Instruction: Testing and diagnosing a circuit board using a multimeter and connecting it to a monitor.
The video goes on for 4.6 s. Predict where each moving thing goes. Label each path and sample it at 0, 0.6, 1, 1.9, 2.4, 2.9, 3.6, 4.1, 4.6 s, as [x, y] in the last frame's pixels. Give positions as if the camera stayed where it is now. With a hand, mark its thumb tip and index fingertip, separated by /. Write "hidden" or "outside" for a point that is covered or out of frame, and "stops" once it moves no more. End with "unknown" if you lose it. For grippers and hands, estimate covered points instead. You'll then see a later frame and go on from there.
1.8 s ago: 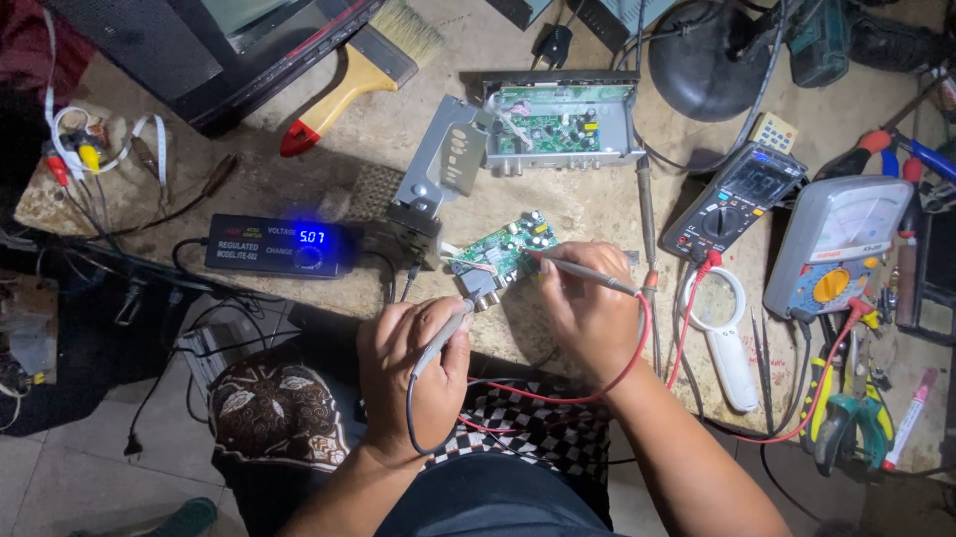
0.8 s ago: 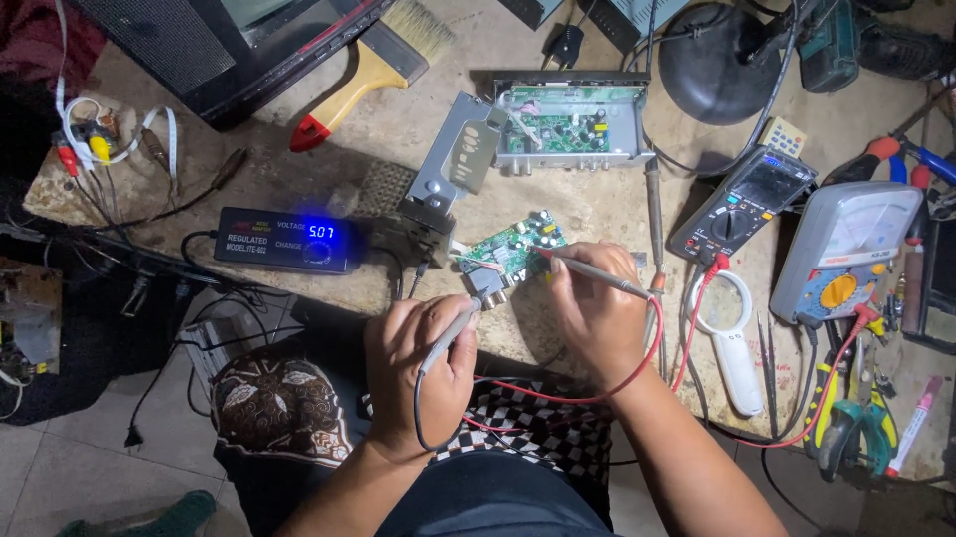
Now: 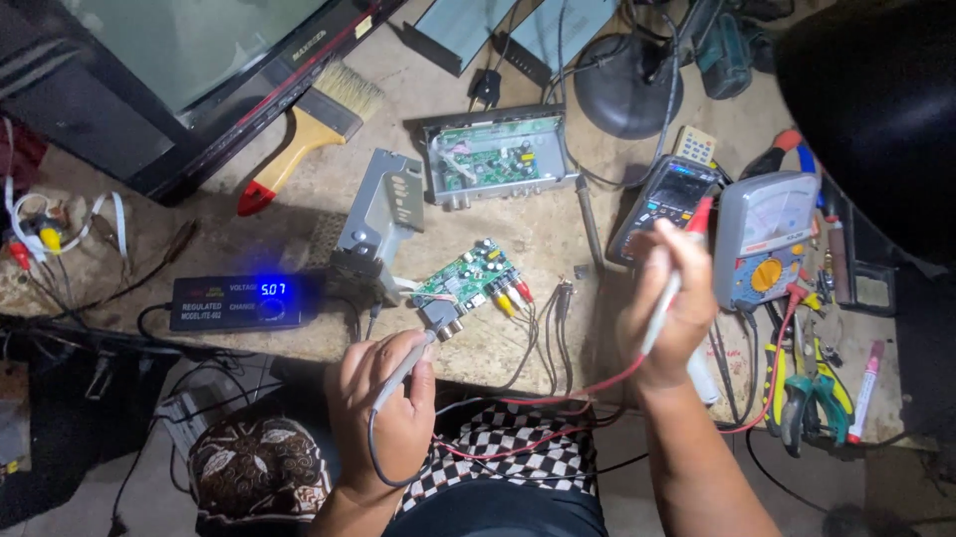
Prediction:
red-tipped multimeter probe: [668, 291] [672, 265] [675, 258] [575, 307] [576, 267] [557, 284] [540, 287] stops
right hand: [652, 258]/[642, 237] [663, 242]/[662, 238] [667, 246]/[672, 250] [548, 289]/[559, 264] [540, 259]/[540, 248] [514, 282]/[518, 281] [504, 283]/[506, 281] stops

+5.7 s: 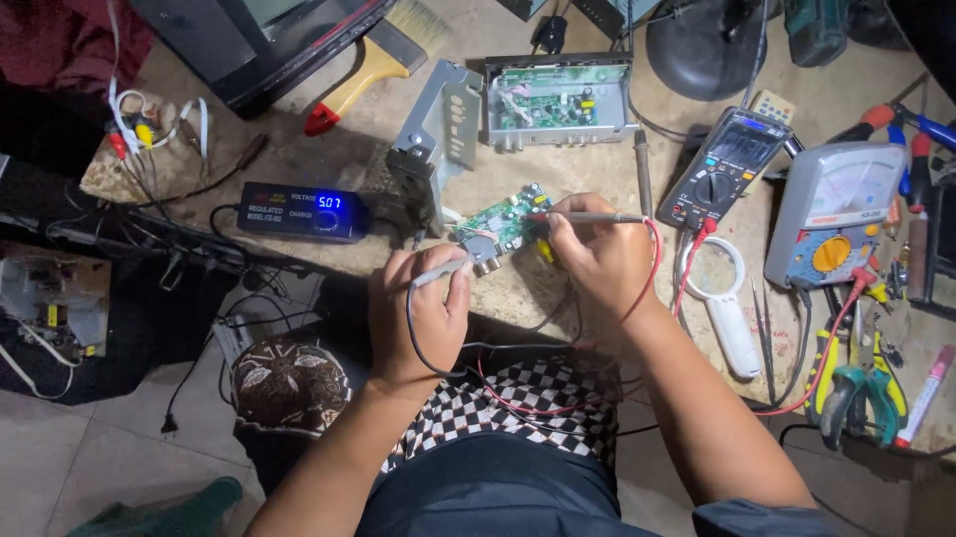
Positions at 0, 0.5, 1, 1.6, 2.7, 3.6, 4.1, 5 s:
grey multimeter probe with black lead: [444, 268] [458, 264] [480, 258] [493, 269] [489, 269] [482, 271] stops
left hand: [463, 272]/[460, 253] [483, 260]/[484, 245] [503, 255]/[498, 242] [503, 267]/[499, 249] stops

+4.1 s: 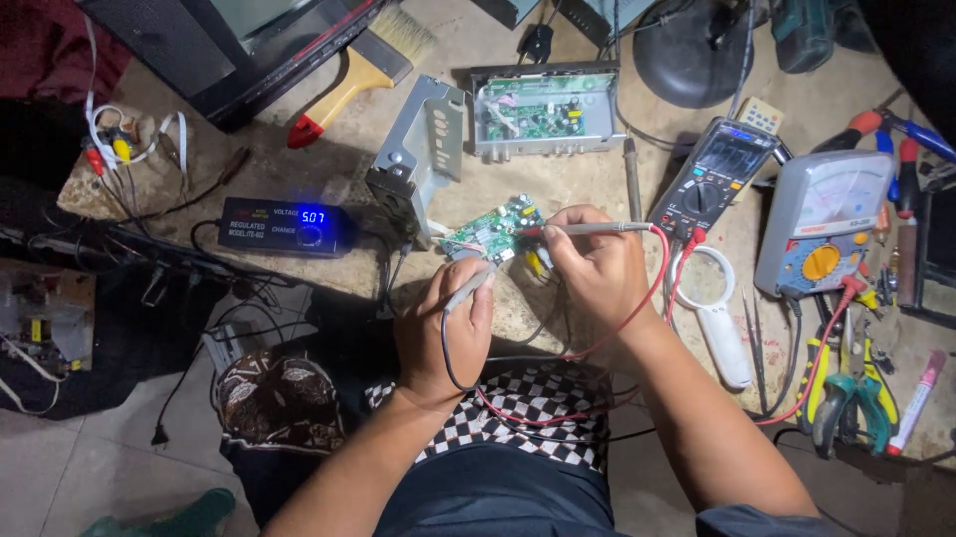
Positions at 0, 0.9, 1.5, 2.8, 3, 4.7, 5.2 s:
red-tipped multimeter probe: [590, 228] [578, 233] [567, 230] [551, 229] [550, 232] [892, 32] [711, 151]
black desk lamp: [914, 60] [914, 60] [914, 60] [914, 60] hidden outside [760, 27]
right hand: [548, 231]/[547, 231] [537, 232]/[541, 232] [531, 232]/[535, 230] [521, 241]/[523, 231] [523, 243]/[523, 233] outside [886, 348]/[861, 260]

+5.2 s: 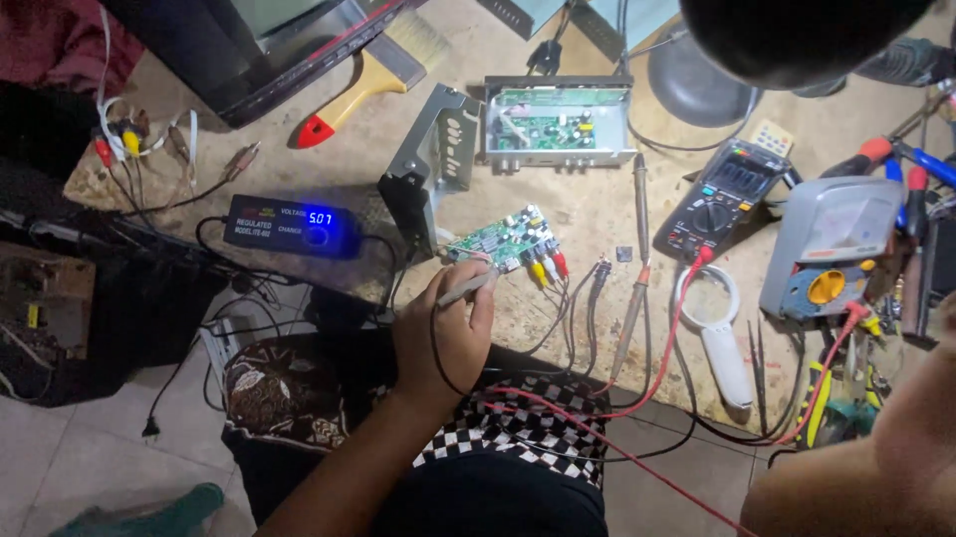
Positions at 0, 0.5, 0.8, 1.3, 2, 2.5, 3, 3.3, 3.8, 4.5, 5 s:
red-tipped multimeter probe: [726, 171] [630, 225] [610, 243] [660, 225] [689, 220] [677, 225] [671, 220] [651, 221] [596, 253] [579, 266] [593, 257]
grey multimeter probe with black lead: [468, 285] [471, 299] [472, 300] [477, 300] [478, 303] [488, 313] [485, 309] [484, 313] [446, 314] [444, 308] [427, 305]
black AV cable with RCA plugs: [569, 310] [569, 310] [569, 310] [569, 310] [569, 310] [569, 310] [569, 310] [569, 310] [568, 317] [557, 284] [573, 282]
left hand: [486, 284]/[485, 268] [491, 286]/[489, 268] [483, 285]/[488, 262] [489, 279]/[488, 259] [491, 281]/[491, 259] [501, 289]/[497, 265] [497, 290]/[495, 265] [498, 292]/[494, 265] [476, 289]/[471, 270] [466, 299]/[465, 292] [454, 289]/[458, 289]
right hand: [896, 380]/[874, 288] [581, 220]/[576, 210] [569, 237]/[568, 232] [624, 214]/[630, 210] [657, 208]/[665, 201] [644, 214]/[653, 204] [636, 207]/[642, 201] [615, 212]/[617, 200] [552, 257]/[569, 243] [535, 285]/[562, 250] [533, 269]/[579, 239]

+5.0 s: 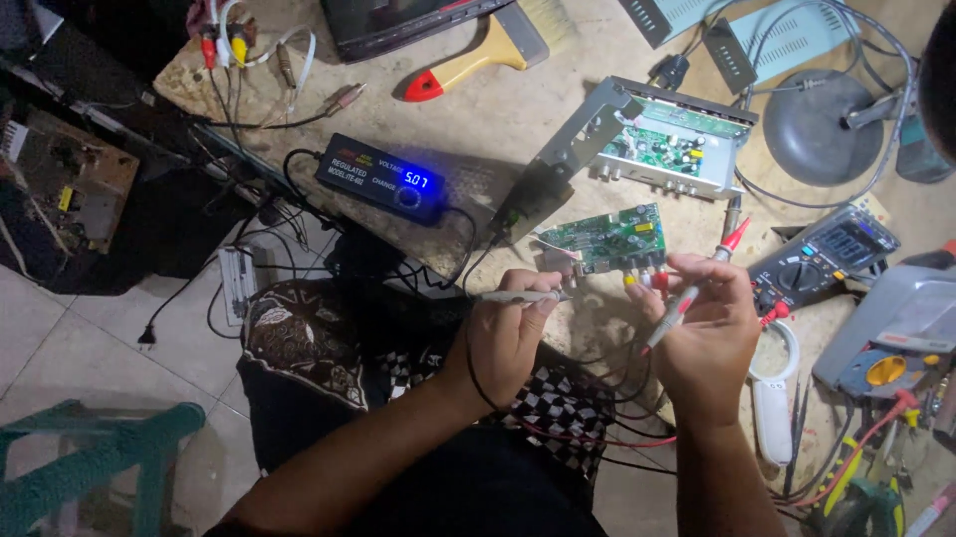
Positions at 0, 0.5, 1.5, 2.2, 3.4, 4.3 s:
red-tipped multimeter probe: [692, 291] [681, 316] [584, 352] [645, 362] [638, 357] [633, 355]
grey multimeter probe with black lead: [517, 297] [463, 311] [480, 306] [495, 329] stops
small green circuit board: [603, 243] [606, 254] [558, 277] stops
left hand: [551, 288]/[551, 289] [502, 299]/[505, 292] [527, 293]/[526, 284] [542, 321]/[535, 310] [539, 321]/[536, 311] [532, 325]/[534, 312]
right hand: [624, 287]/[679, 269] [623, 309]/[663, 303] [568, 341]/[561, 348] [606, 337]/[609, 322] [598, 332]/[600, 322] [597, 337]/[597, 323]

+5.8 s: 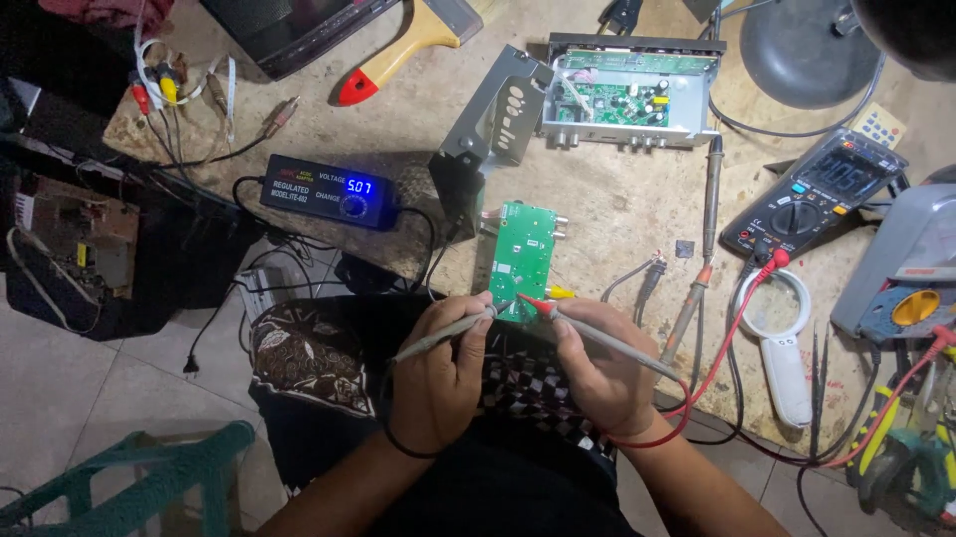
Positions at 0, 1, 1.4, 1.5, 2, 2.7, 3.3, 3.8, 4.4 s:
red-tipped multimeter probe: [600, 337] [602, 336] [601, 336] [599, 336] [666, 384] [735, 328] [748, 303] [738, 294] [763, 335]
grey multimeter probe with black lead: [448, 331] [449, 331] [446, 329] [445, 331] [432, 342] [570, 345] [589, 247] [588, 250] [582, 273]
black AV cable with RCA plugs: [627, 279] [627, 279] [627, 279] [627, 279] [627, 279] [627, 279] [654, 291] [654, 299] [649, 313]
left hand: [481, 324]/[483, 307] [482, 323]/[486, 307] [480, 321]/[485, 306] [480, 321]/[485, 306] [468, 329]/[477, 316] [614, 343]/[613, 325] [637, 260]/[633, 268] [633, 256]/[634, 264] [615, 269]/[623, 274]
right hand: [557, 323]/[552, 308] [561, 323]/[556, 309] [559, 321]/[557, 307] [558, 322]/[557, 306] [639, 359]/[639, 340] [714, 306]/[723, 266] [732, 281]/[751, 241] [721, 265]/[719, 247] [744, 302]/[720, 284]

